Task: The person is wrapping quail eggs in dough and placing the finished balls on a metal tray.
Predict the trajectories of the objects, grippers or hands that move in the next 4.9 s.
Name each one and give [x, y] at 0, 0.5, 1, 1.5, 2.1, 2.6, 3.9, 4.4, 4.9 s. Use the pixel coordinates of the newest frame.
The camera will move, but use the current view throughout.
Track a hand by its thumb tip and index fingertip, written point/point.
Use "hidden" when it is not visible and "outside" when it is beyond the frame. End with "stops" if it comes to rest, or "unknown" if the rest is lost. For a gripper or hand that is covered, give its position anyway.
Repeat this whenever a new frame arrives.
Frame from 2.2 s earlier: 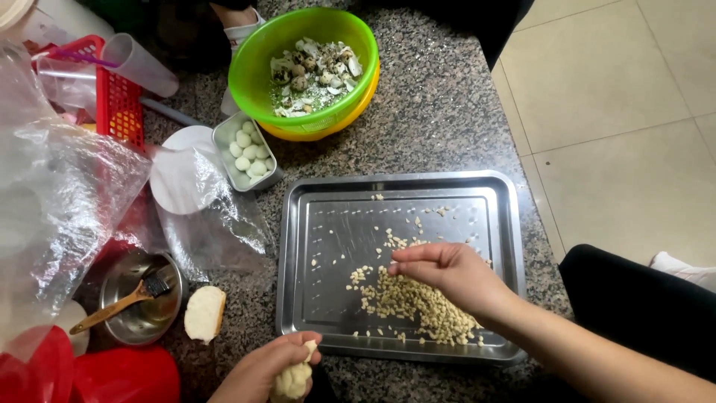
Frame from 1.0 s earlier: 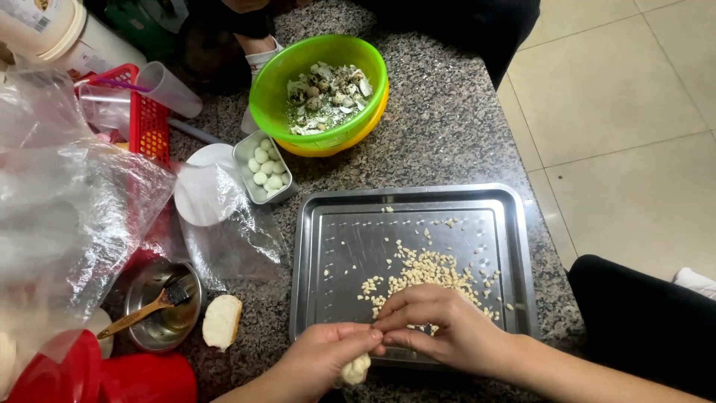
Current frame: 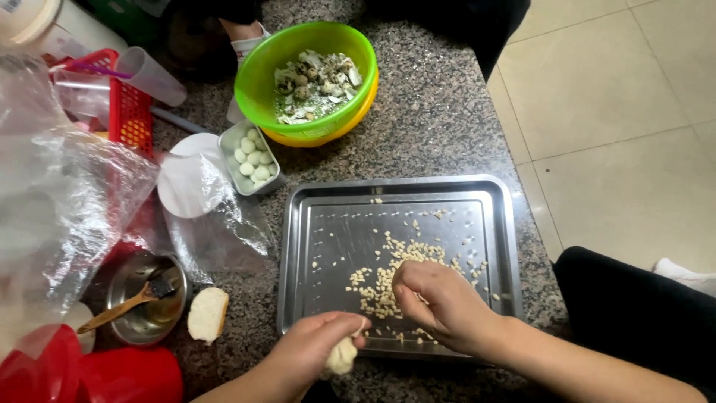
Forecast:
lump of pale dough: [341, 354] [337, 360] [337, 357] [342, 364] [347, 368] [341, 357] stops
left hand: [363, 318]/[368, 332] [355, 328]/[366, 323] [365, 346]/[366, 327] [372, 346]/[380, 343] [373, 341]/[373, 353] [359, 326]/[370, 335] [370, 336]/[373, 331] [368, 337]/[367, 345] [362, 327]/[365, 334]
right hand: [396, 290]/[405, 303] [384, 300]/[372, 290] [373, 330]/[352, 314] [371, 342]/[364, 335] [385, 339]/[383, 333] [379, 302]/[398, 309] [372, 335]/[367, 327] [374, 328]/[376, 326] [384, 310]/[395, 317]

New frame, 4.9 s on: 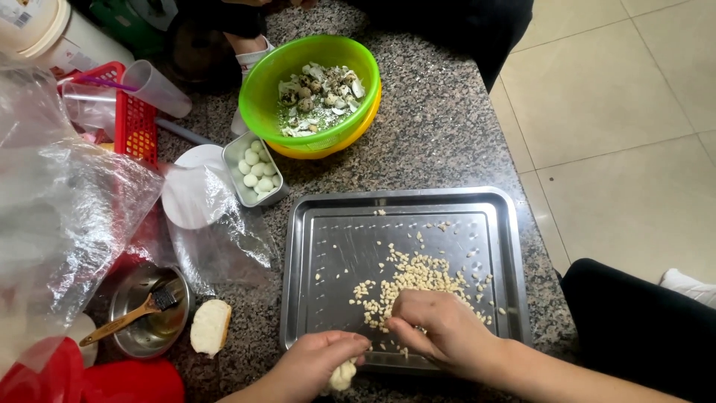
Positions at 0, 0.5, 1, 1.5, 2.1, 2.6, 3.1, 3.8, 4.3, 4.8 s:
lump of pale dough: [342, 372] [340, 372] [340, 372] [343, 371] [349, 372] [349, 375] [349, 363] [349, 366] [355, 339] [341, 351]
left hand: [367, 341]/[369, 348] [364, 337]/[364, 351] [366, 337]/[367, 344] [367, 343]/[372, 346] [374, 348]/[379, 347] [375, 346]/[375, 358] [366, 327]/[376, 337] [375, 351]/[383, 346] [371, 323]/[373, 331] [371, 329]/[347, 336]
right hand: [389, 324]/[400, 331] [392, 322]/[378, 322] [380, 333]/[374, 322] [376, 352]/[364, 331] [379, 346]/[378, 339] [404, 331]/[401, 335] [394, 315]/[375, 302] [376, 356]/[361, 341] [375, 324]/[371, 320] [376, 304]/[380, 316]

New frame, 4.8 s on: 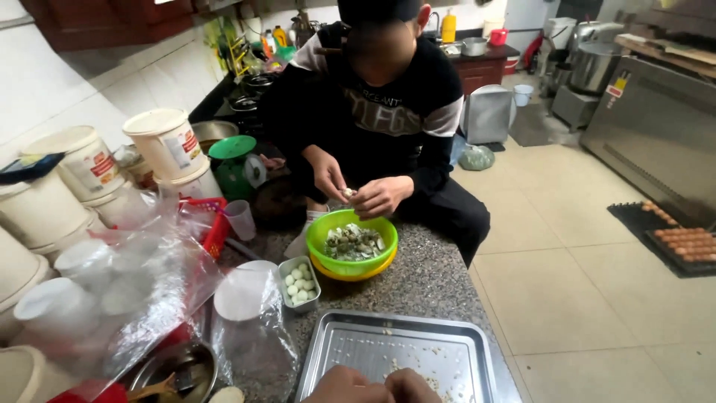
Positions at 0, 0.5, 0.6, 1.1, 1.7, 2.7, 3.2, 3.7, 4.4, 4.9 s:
lump of pale dough: outside outside outside outside outside outside outside outside [356, 394] outside
left hand: [386, 392]/[366, 399] outside outside outside [364, 397]/[367, 391] outside [378, 397]/outside [382, 396]/outside [370, 365]/[373, 385] [394, 401]/outside
right hand: [387, 386]/[387, 400] [400, 389]/outside [397, 395]/[390, 402] [413, 392]/[405, 376] [416, 383]/[408, 364] outside outside/[377, 400] [387, 400]/[388, 399] [409, 397]/[409, 369] outside/[386, 398]

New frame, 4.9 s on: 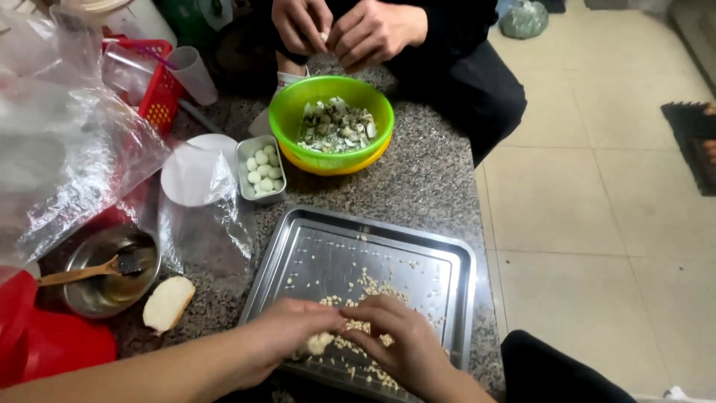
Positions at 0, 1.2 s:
lump of pale dough: [319, 340] [315, 359]
left hand: [349, 327]/[351, 331] [344, 342]/[331, 350]
right hand: [344, 338]/[341, 320] [361, 337]/[362, 339]

